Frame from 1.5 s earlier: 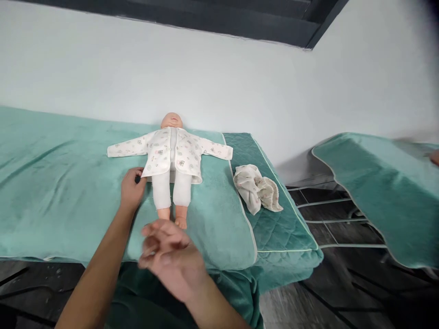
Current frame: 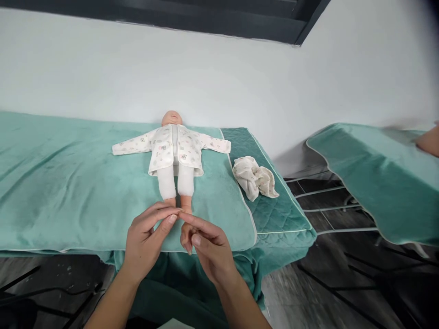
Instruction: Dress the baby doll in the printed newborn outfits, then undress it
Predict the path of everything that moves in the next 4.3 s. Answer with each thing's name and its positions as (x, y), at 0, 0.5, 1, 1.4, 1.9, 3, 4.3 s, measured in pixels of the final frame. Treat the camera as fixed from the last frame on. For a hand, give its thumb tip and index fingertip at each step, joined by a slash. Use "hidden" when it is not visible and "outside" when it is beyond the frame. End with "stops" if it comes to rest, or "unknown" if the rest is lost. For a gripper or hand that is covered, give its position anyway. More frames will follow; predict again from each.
white printed baby pants: (254, 178) (254, 178) (254, 178) (254, 178) (254, 178) (254, 178) (222, 165)
left hand: (173, 216)/(183, 211) (173, 226)/(181, 230) (174, 215)/(182, 219) (177, 215)/(186, 215) (169, 206)/(176, 212) (181, 224)/(187, 221) (206, 190)/(198, 170)
right hand: (193, 236)/(182, 214) (186, 242)/(175, 222) (180, 251)/(178, 212) (194, 238)/(190, 209) (192, 241)/(187, 215) (192, 240)/(194, 210) (237, 138)/(225, 148)

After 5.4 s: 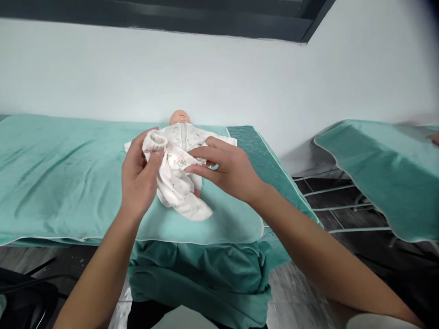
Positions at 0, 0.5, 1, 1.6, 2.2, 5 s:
white printed baby pants: (176, 176) (181, 174) (178, 166) (182, 179) (186, 188) (189, 218)
left hand: (162, 149)/(159, 132) (185, 145)/(178, 117) (187, 126)/(171, 124) (193, 146)/(196, 151) (194, 157)/(198, 159) unknown
right hand: (188, 168)/(188, 163) (178, 129)/(178, 138) (192, 106)/(212, 135) (184, 141)/(185, 153) (190, 154)/(185, 158) (201, 195)/(198, 195)

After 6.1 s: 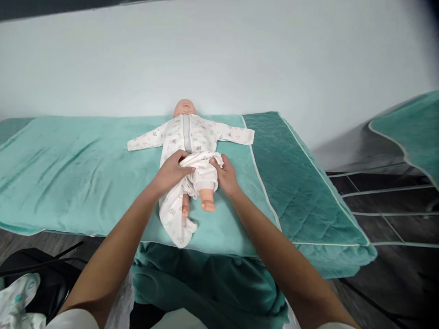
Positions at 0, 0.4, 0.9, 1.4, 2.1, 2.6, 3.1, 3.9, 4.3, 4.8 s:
white printed baby pants: (189, 183) (183, 183) (182, 177) (177, 184) (176, 186) (182, 180) (181, 177) (182, 176) (182, 192) (185, 207)
left hand: (192, 168)/(190, 162) (185, 160)/(179, 161) (182, 165)/(180, 160) (173, 155)/(172, 159) (173, 158)/(174, 161) (180, 170)/(180, 161) (169, 160)/(175, 160) (171, 162)/(175, 164) (175, 189)/(179, 189) (177, 221)/(177, 221)
right hand: (211, 160)/(214, 165) (192, 166)/(193, 164) (186, 149)/(184, 148) (170, 177)/(172, 173) (173, 187)/(171, 179) (177, 159)/(178, 154) (176, 164)/(175, 162) (177, 168)/(174, 166) (180, 183)/(177, 180) (187, 188)/(183, 188)

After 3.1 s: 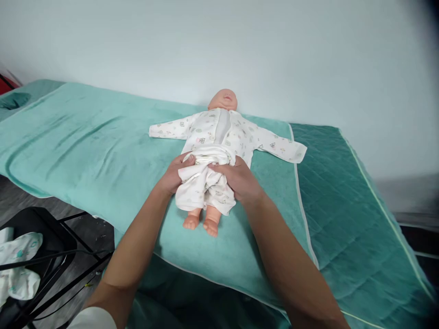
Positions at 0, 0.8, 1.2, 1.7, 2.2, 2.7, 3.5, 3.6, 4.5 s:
white printed baby pants: (205, 181) (207, 181) (204, 201) (202, 219) (199, 217) (196, 205) (193, 200) (193, 201) (200, 188)
left hand: (197, 158)/(202, 159) (201, 162)/(201, 164) (200, 200)/(203, 199) (191, 237)/(189, 234) (185, 225)/(188, 218) (177, 196)/(175, 192) (174, 211)/(176, 224) (182, 213)/(180, 230) (175, 181)/(172, 188)
right hand: (205, 165)/(202, 162) (204, 170)/(200, 165) (204, 189)/(199, 184) (208, 196)/(203, 194) (208, 199)/(206, 197) (203, 203)/(206, 196) (200, 201)/(197, 192) (197, 200)/(197, 192) (205, 189)/(198, 182)

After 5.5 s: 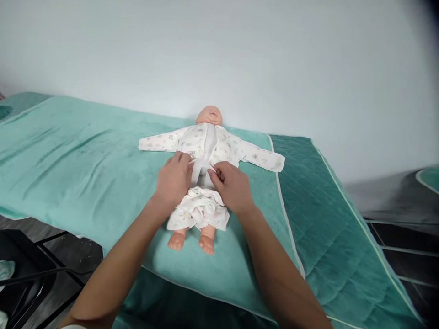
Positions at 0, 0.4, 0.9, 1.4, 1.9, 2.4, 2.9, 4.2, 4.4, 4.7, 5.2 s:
white printed baby pants: (200, 209) (200, 209) (200, 209) (200, 209) (200, 209) (193, 213) (194, 205) (198, 188) stops
white printed baby jacket: (209, 149) (206, 157) (206, 158) (207, 148) stops
left hand: (191, 164)/(191, 165) (145, 150)/(144, 155) (140, 163)/(138, 162) (176, 177)/(175, 179) (175, 176)/(170, 185) (176, 197)/(176, 195) (175, 183)/(171, 183) (184, 152)/(180, 153) (181, 162)/(180, 158) (181, 154)/(178, 153) (184, 156)/(185, 150)
right hand: (211, 170)/(214, 176) (274, 165)/(276, 172) (273, 195)/(275, 200) (233, 197)/(228, 192) (229, 196)/(229, 200) (200, 198)/(209, 198) (201, 184)/(212, 185) (227, 159)/(230, 158) (225, 163)/(228, 164) (224, 166)/(226, 160) (220, 167)/(219, 158)

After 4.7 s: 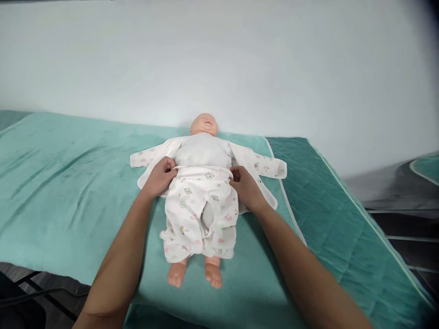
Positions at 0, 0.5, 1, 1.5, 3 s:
left hand: (177, 172)/(174, 170) (181, 173)/(181, 165) (184, 177)/(182, 165) (189, 180)/(181, 162) (188, 168)/(193, 168)

